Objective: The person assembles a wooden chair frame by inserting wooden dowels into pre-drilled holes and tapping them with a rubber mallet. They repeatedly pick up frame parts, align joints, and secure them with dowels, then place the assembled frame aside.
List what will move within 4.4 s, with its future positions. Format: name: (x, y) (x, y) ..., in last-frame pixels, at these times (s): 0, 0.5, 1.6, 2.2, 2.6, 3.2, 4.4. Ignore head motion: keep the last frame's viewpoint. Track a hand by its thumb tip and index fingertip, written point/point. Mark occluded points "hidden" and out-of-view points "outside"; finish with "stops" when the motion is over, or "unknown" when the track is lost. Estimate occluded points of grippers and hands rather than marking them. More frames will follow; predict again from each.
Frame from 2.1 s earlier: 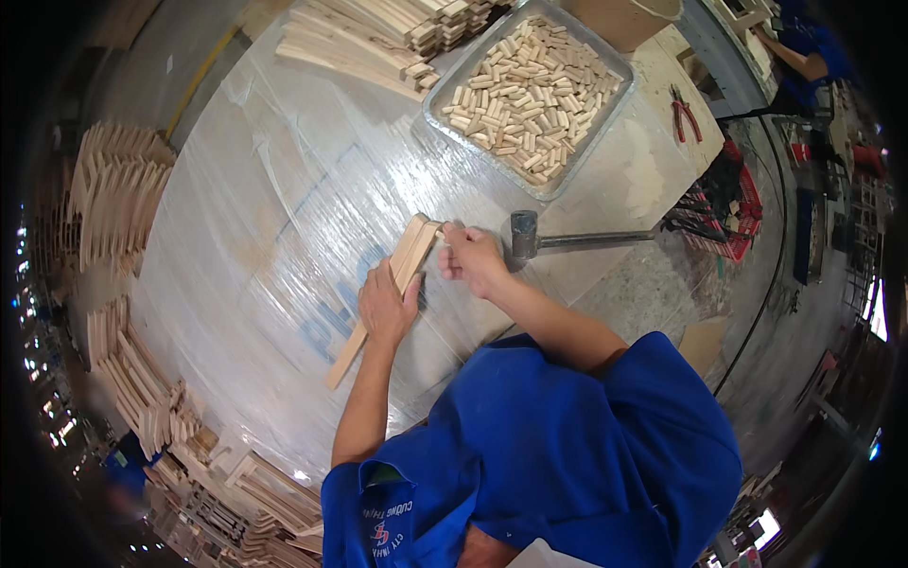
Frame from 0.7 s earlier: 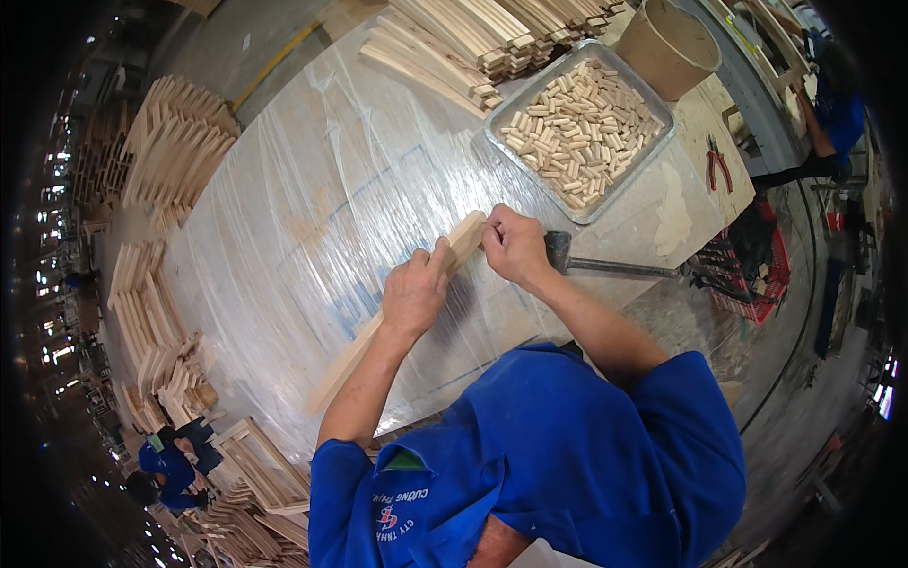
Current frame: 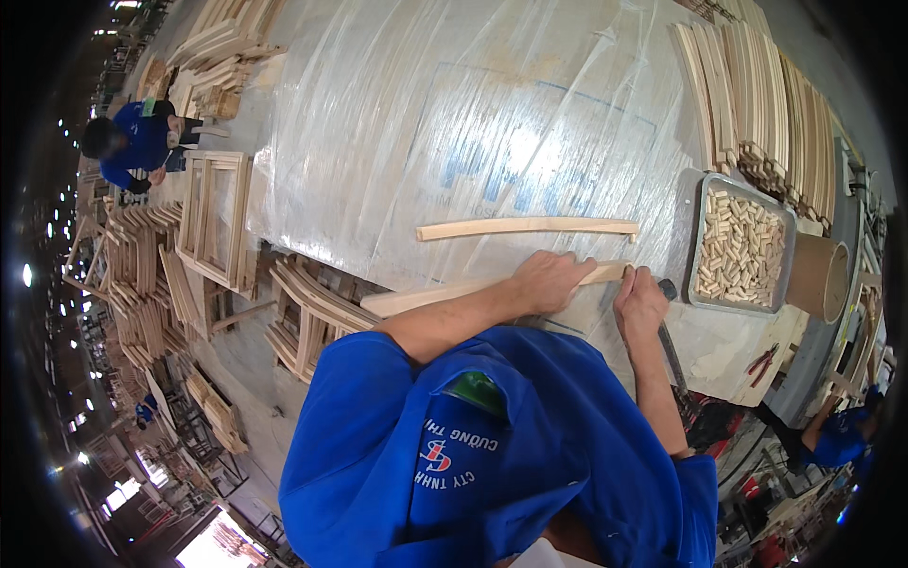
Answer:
curved wooden slat: (528, 224) (603, 224) (513, 204) (544, 155) (521, 212) (517, 223) (524, 224)
curved wooden slat: (497, 288) (500, 142) (508, 190) (570, 150) (555, 210) stops
left hand: (575, 285)/(589, 264) (564, 224)/(575, 221) (461, 182)/(471, 203) (560, 176)/(556, 148) (562, 232)/(576, 205) (570, 235)/(575, 205) (570, 236)/(574, 206)
right hand: (628, 269)/(633, 282) (604, 247)/(619, 234) (554, 210)/(556, 194) (584, 247)/(587, 235) (727, 257)/(730, 251) (694, 250)/(695, 248) (631, 236)/(632, 236)

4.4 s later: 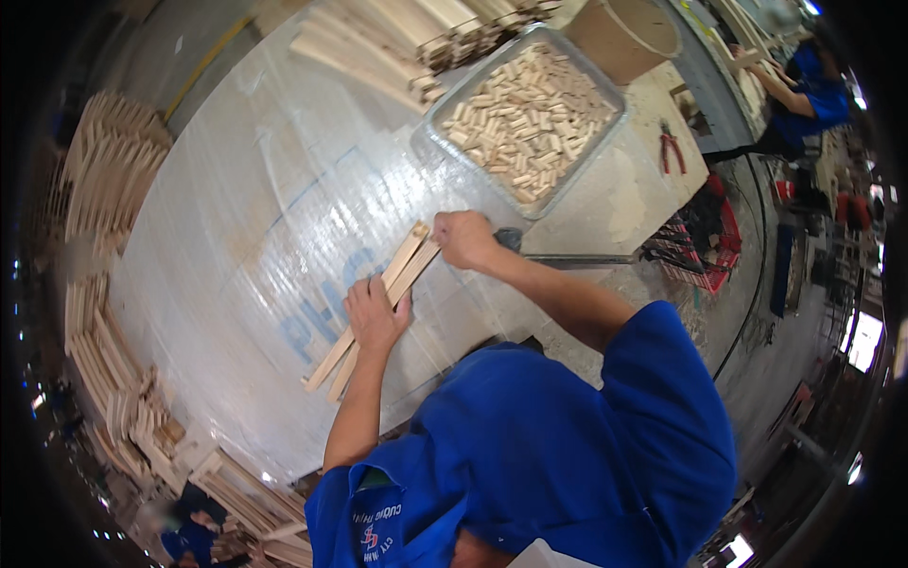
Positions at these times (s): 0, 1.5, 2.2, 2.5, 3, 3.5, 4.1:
curved wooden slat: (390, 298) (385, 306) (386, 305) (386, 307) (384, 314) (381, 314) (376, 312)
curved wooden slat: (373, 298) (364, 313) (366, 305) (366, 308) (365, 313) (361, 313) (357, 317)
rubber mallet: (553, 257) (553, 257) (535, 266) (512, 264) (479, 266) (449, 256) (415, 238)
right hand: (439, 237)/(441, 234) (423, 225)/(427, 225) (528, 253)/(528, 254) (514, 237)/(509, 242) (475, 257)/(479, 246) (472, 245)/(477, 224) (446, 224)/(450, 198)

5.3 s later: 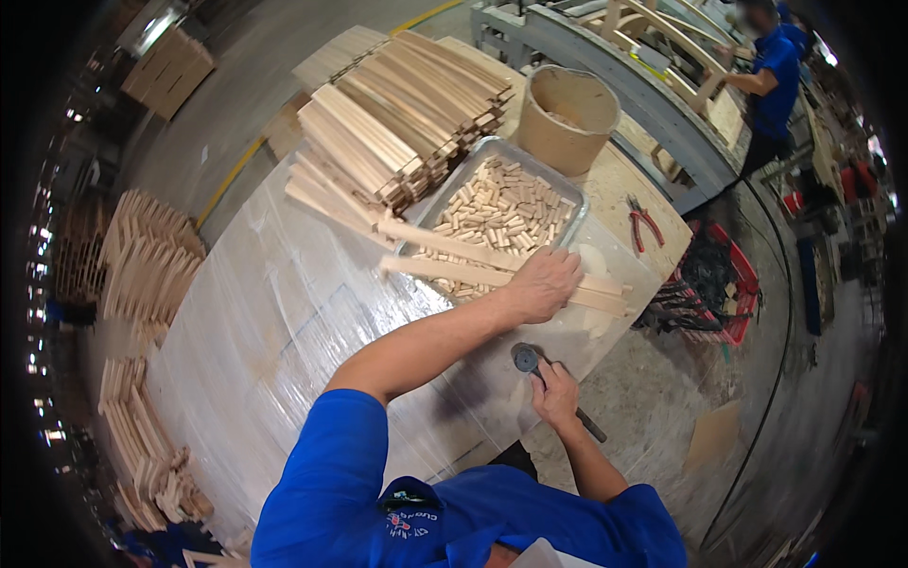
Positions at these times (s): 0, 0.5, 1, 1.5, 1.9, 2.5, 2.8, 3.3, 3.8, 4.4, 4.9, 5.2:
curved wooden slat: (497, 280) (492, 240) (499, 242) stops
curved wooden slat: (490, 256) (484, 213) stops
rubber mallet: (548, 382) (546, 377) (612, 325) (602, 325) (593, 325) (577, 325) stops
H-shaped chair front leg frame: hidden hidden hidden hidden (105, 439) (110, 424) (92, 403) (119, 419) (255, 393) (297, 381) (285, 380) (285, 380)
grooved wooden side rail: hidden hidden hidden hidden hidden hidden hidden hidden hidden (333, 197) (331, 197) (299, 336)
left hand: (565, 298)/(570, 275) (553, 213)/(540, 175) (368, 407)/(354, 400) (288, 478)/(290, 477) (156, 468)/(165, 473) (143, 458)/(151, 461) (127, 467)/(128, 466) (168, 508)/(165, 500) (195, 432)/(181, 419) (353, 473)/(342, 455) (327, 428)/(316, 414) (273, 379)/(273, 340)
right hand: (535, 377)/(539, 358) (534, 372)/(539, 353) (595, 301)/(601, 299) (439, 378)/(444, 361) (275, 473)/(261, 458) (279, 474)/(270, 460) (273, 475)/(263, 462) (259, 397)/(262, 397) (335, 480)/(347, 468) (376, 230)/(395, 213) (392, 235)/(386, 232) (431, 367)/(404, 366)

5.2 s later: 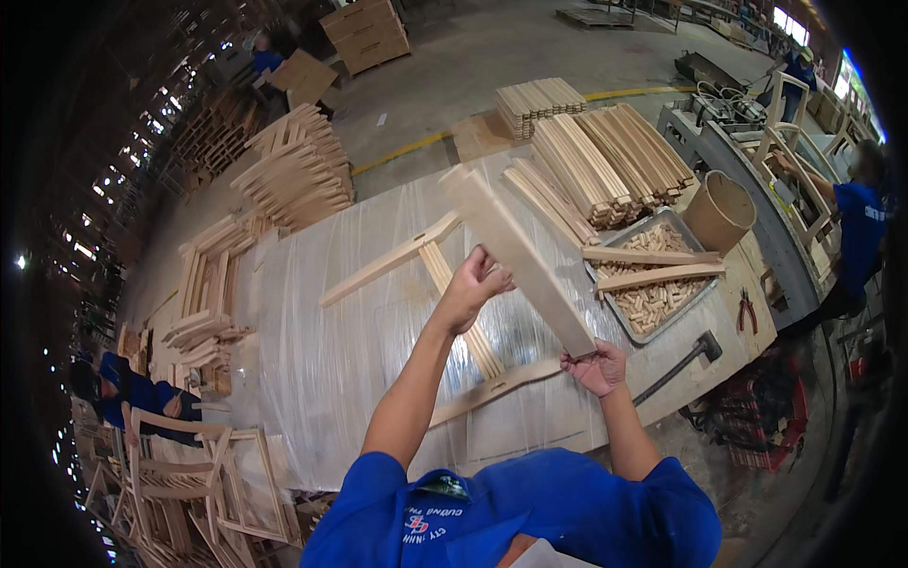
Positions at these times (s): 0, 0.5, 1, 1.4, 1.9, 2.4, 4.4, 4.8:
rubber mallet: (684, 362) (684, 363) (694, 368) (691, 388) (602, 449) (683, 432) (584, 382) (584, 382)
grooved wooden side rail: (521, 263) (441, 331) (443, 337) (468, 359) (464, 375) (477, 381) stops
grooved wooden side rail: hidden hidden hidden hidden hidden hidden (494, 238) (444, 258)
left hand: (502, 274)/(503, 253) (448, 325)/(445, 311) (446, 330)/(443, 317) (486, 365)/(476, 344) (493, 372)/(485, 347) (501, 379)/(492, 350) (492, 234)/(486, 230) (445, 267)/(444, 259)
right hand: (596, 336)/(572, 330) (668, 360)/(682, 368) (689, 357)/(688, 360) (685, 398)/(682, 388) (571, 443)/(561, 387) (644, 432)/(676, 377) (545, 324)/(557, 297) (525, 320)/(531, 301)

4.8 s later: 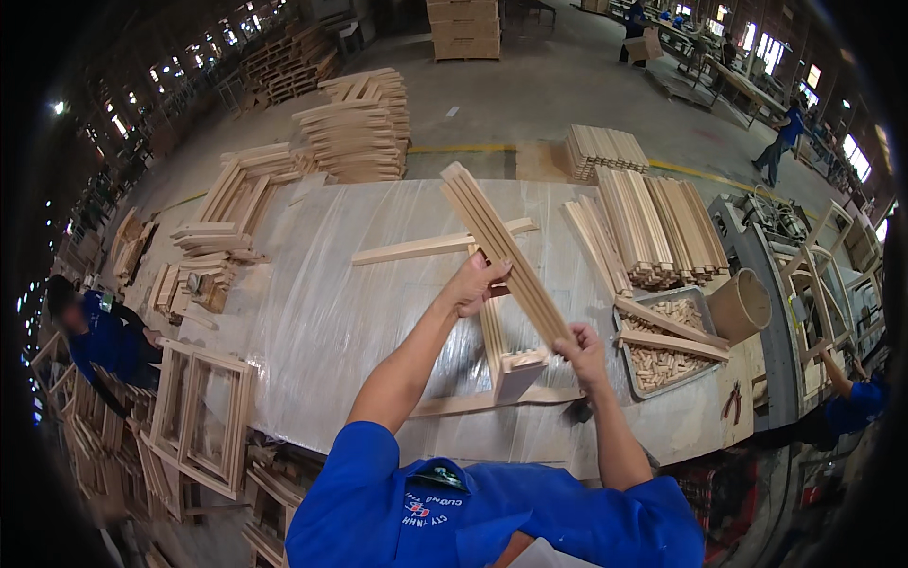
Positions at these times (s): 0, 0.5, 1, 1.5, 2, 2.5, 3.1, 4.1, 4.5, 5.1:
rubber mallet: (582, 413) (582, 413) (610, 422) (608, 410) (559, 70) (531, 125) (594, 324) (624, 441) stops
H-shaped chair front leg frame: (491, 329) (491, 329) (491, 329) (491, 329) (491, 329) (491, 329) (494, 319) (498, 207) (325, 197) (425, 291)
grooved wooden side rail: (519, 376) (519, 376) (519, 376) (519, 376) (519, 376) (519, 376) (525, 373) (478, 359) hidden hidden
grooved wooden side rail: (508, 258) (514, 234) (449, 174) (480, 176) (473, 179) (476, 183) (475, 181) (460, 245) (438, 313) (494, 283)
left hand: (510, 267)/(509, 259) (501, 250)/(499, 234) (464, 179)/(462, 178) (488, 188)/(481, 176) (480, 190)/(473, 178) (483, 196)/(475, 183) (472, 246)/(468, 230) (496, 415)/(479, 379) (293, 407)/(257, 388) (209, 417)/(202, 411)
right hand: (557, 341)/(566, 326) (591, 268)/(604, 230) (605, 436)/(617, 422) (612, 425)/(611, 432) (603, 9)/(596, 22) (492, 63)/(496, 81) (597, 348)/(603, 351) (476, 361)/(486, 334) (454, 316)/(467, 301) (504, 340)/(525, 282)

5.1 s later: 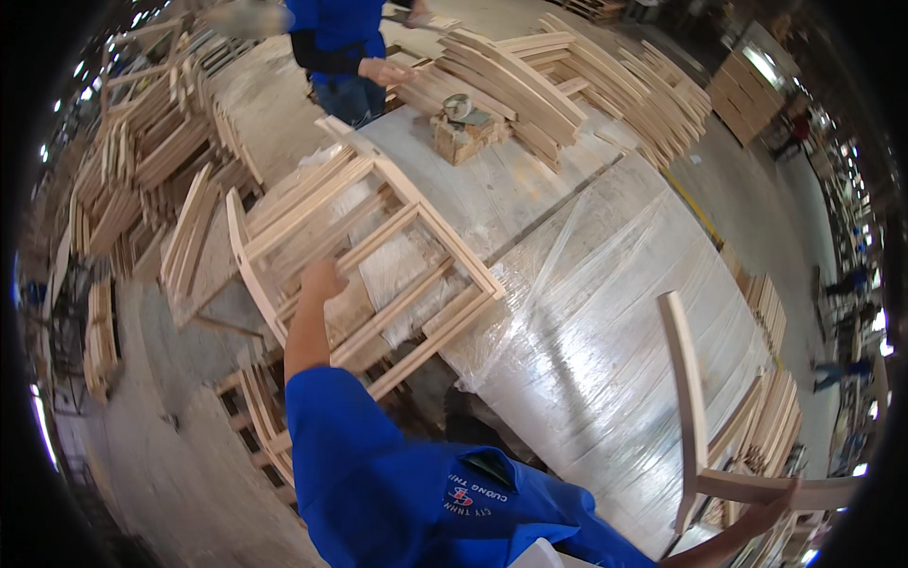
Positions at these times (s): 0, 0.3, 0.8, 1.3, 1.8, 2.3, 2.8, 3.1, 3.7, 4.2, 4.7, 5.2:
H-shaped chair front leg frame: (731, 426) (733, 454) (751, 498) (718, 567) outside (783, 510) (811, 420) (815, 396) (818, 389) (801, 383) (796, 350) (809, 339)
grooved wooden side rail: hidden hidden hidden hidden hidden (726, 514) (727, 496) (725, 470) (722, 468) (736, 467) (747, 467) (763, 490)
grooved wooden side rail: (780, 491) (756, 524) outside outside hidden (858, 439) (799, 362) (812, 335) (799, 343) (788, 350) (804, 394) (806, 386)
wooden chair back frame: (362, 263) (360, 269) (443, 284) (642, 361) (683, 420) (670, 396) stops
left hand: (366, 270)/(354, 248) (350, 265)/(337, 258) (434, 304)/(410, 291) (646, 383)/(634, 373) (679, 453)/(684, 428) (698, 520)/(712, 510) (719, 508)/(729, 484) (741, 492)/(743, 466) (743, 492)/(746, 464) (732, 475)/(744, 444) (739, 449)/(744, 432) (741, 432)/(741, 417)
right hand: (765, 516)/(788, 506) (780, 528)/(782, 521) outside unknown

